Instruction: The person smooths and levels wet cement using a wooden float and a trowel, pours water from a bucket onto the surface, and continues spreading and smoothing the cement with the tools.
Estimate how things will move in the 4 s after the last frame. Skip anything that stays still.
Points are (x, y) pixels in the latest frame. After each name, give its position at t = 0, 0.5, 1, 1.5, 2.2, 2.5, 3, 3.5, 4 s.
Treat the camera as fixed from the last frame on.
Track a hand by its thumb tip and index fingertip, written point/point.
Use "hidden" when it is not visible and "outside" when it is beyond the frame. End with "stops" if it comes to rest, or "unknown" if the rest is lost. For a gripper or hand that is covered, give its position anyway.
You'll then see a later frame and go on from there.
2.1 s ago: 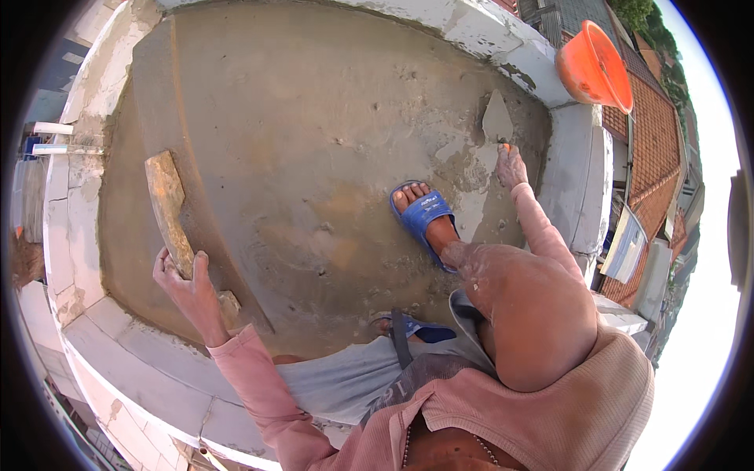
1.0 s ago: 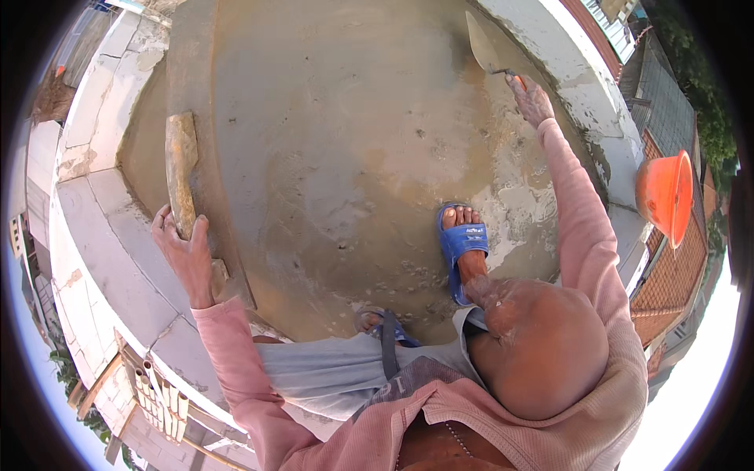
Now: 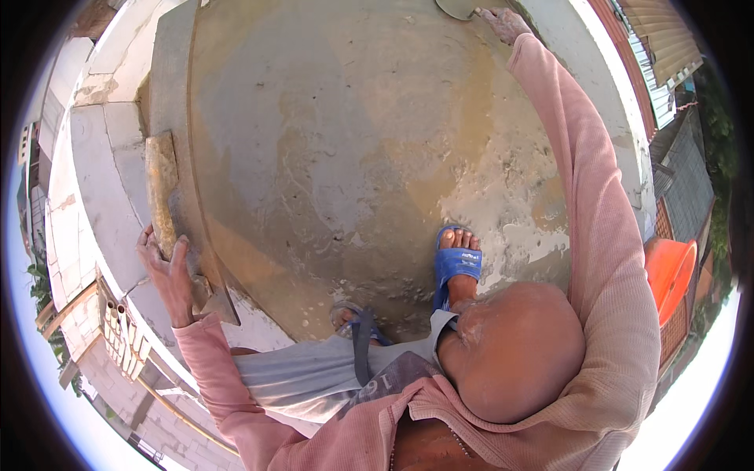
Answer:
long wooden float: (172, 165) (175, 162) (181, 155) (182, 154) (172, 165) (166, 172) (157, 180) (146, 190) (136, 207)
pointed trowel with orange handle: (462, 8) (433, 120) (455, 157) (489, 95) (393, 101) (375, 158) (327, 113) (308, 30) (287, 158)
left hand: (180, 239)/(159, 225) (183, 234)/(160, 219) (186, 228)/(166, 213) (187, 226)/(164, 211) (178, 236)/(162, 224) (177, 247)/(161, 234) (170, 251)/(150, 239) (167, 261)/(142, 250) (160, 272)/(144, 264)
right hand: (475, 10)/(483, 14) (481, 127)/(485, 125) (497, 171)/(502, 162) (527, 122)/(532, 113) (426, 108)/(434, 100) (421, 157)/(426, 150) (357, 114)/(371, 112) (324, 30)/(343, 32) (313, 142)/(326, 137)

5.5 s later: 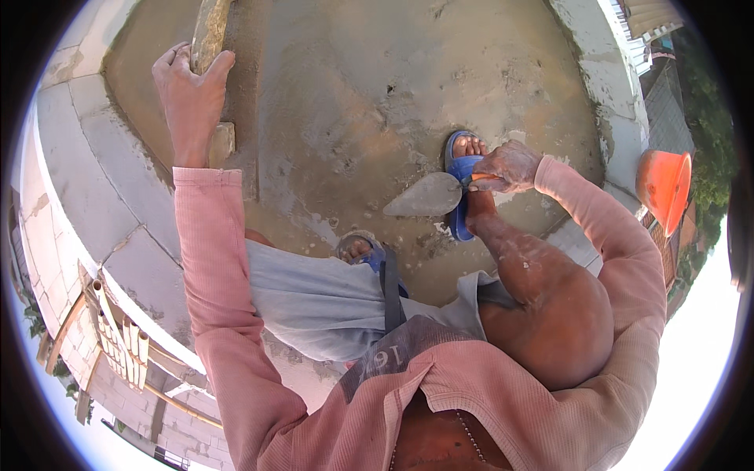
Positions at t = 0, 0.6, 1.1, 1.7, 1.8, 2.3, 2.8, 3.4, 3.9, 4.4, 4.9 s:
long wooden float: (231, 26) outside (171, 83) (372, 27) (409, 39) (276, 0) (329, 21) (387, 34) outside outside outside
pointed trowel with orange handle: (436, 193) (384, 179) (517, 86) (544, 99) (558, 105) (573, 126) (572, 125) (579, 157) (570, 160) (570, 160) hidden
left hand: (225, 52)/(187, 47) (225, 49)/(185, 48) (175, 86)/(164, 111) (366, 49)/(339, 42) (402, 69)/(371, 60) (275, 20)/(237, 31) (318, 51)/(284, 46) (374, 86)/(338, 76) (410, 26)/(383, 37) (548, 56)/(518, 36) (85, 253)/(61, 274)
right hand: (479, 187)/(482, 174) (413, 180)/(423, 168) (522, 137)/(512, 147) (548, 154)/(536, 163) (558, 155)/(546, 163) (561, 169)/(545, 176) (560, 171)/(545, 179) (551, 191)/(543, 200) (563, 181)/(576, 180) (514, 41)/(521, 33) outside

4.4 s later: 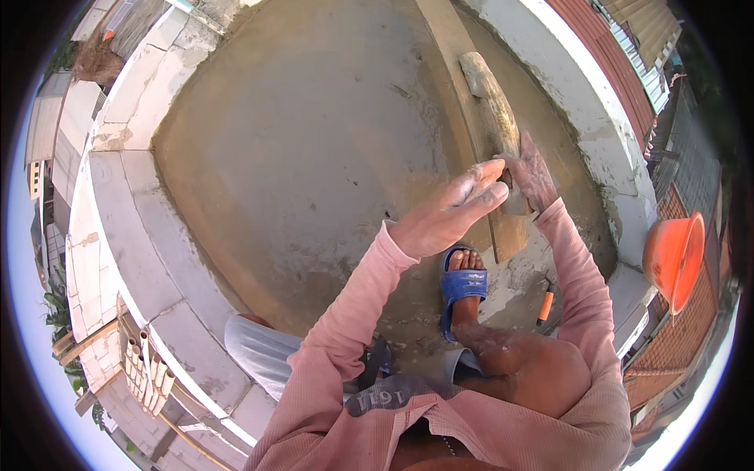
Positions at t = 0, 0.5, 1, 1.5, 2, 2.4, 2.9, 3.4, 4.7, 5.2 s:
long wooden float: (477, 100) (450, 30) (419, 30) (401, 1) (420, 56) (404, 4) (373, 84) (405, 13) (411, 9) (343, 36)
left hand: (500, 192)/(487, 160) (136, 301)/(111, 308) (144, 307)/(123, 311) (147, 297)/(130, 291) stops
right hand: (496, 154)/(509, 139) (467, 43)/(485, 43) (447, 42)/(463, 36) (403, 8)/(423, 4) (457, 71)/(470, 63) (404, 8)/(425, 9) (422, 94)/(431, 82) (413, 27)/(433, 22) (426, 28)/(442, 22) (363, 49)/(379, 40)

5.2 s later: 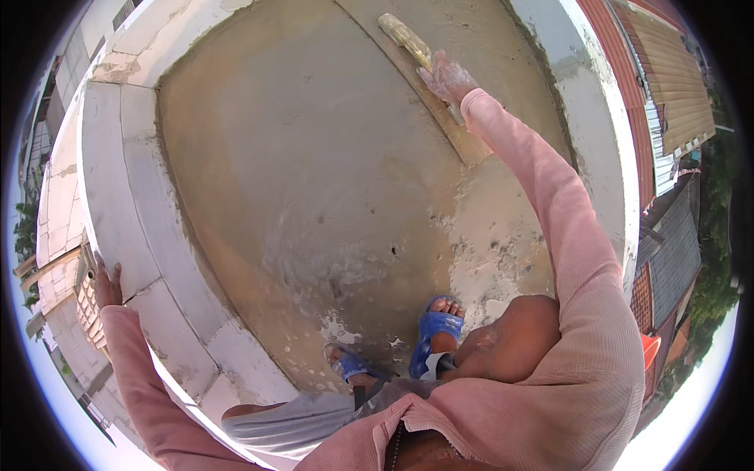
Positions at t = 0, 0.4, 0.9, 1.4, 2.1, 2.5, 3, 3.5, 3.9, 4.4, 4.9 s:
long wooden float: (401, 47) (481, 40) (385, 73) (455, 27) (473, 36) (452, 64) (506, 86) (446, 53) (400, 152) (490, 65) (426, 138)
right hand: (417, 71)/(435, 65) (479, 60)/(499, 61) (426, 94)/(444, 86) (461, 32)/(476, 34) (503, 68)/(481, 46) (470, 100)/(483, 86) (513, 124)/(529, 114) (459, 78)/(477, 74) (454, 190)/(468, 174) (485, 85)/(502, 90) (446, 177)/(466, 160)

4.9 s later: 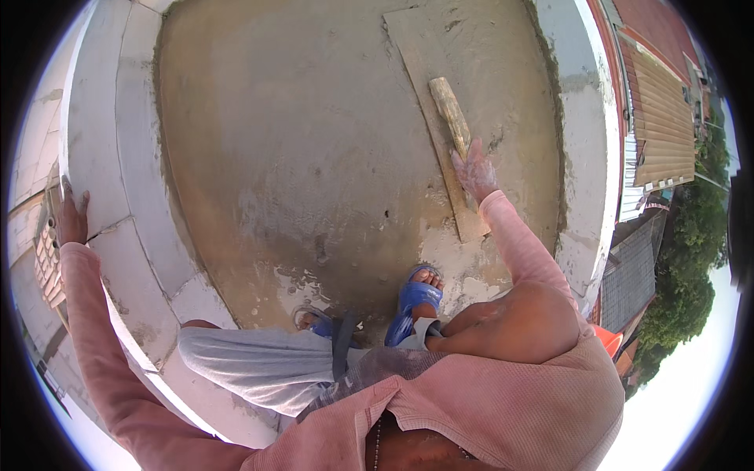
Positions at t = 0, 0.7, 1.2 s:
long wooden float: (438, 112) (478, 33) (499, 65)
right hand: (451, 151)/(471, 141) (474, 46)/(490, 55) (497, 84)/(514, 92)

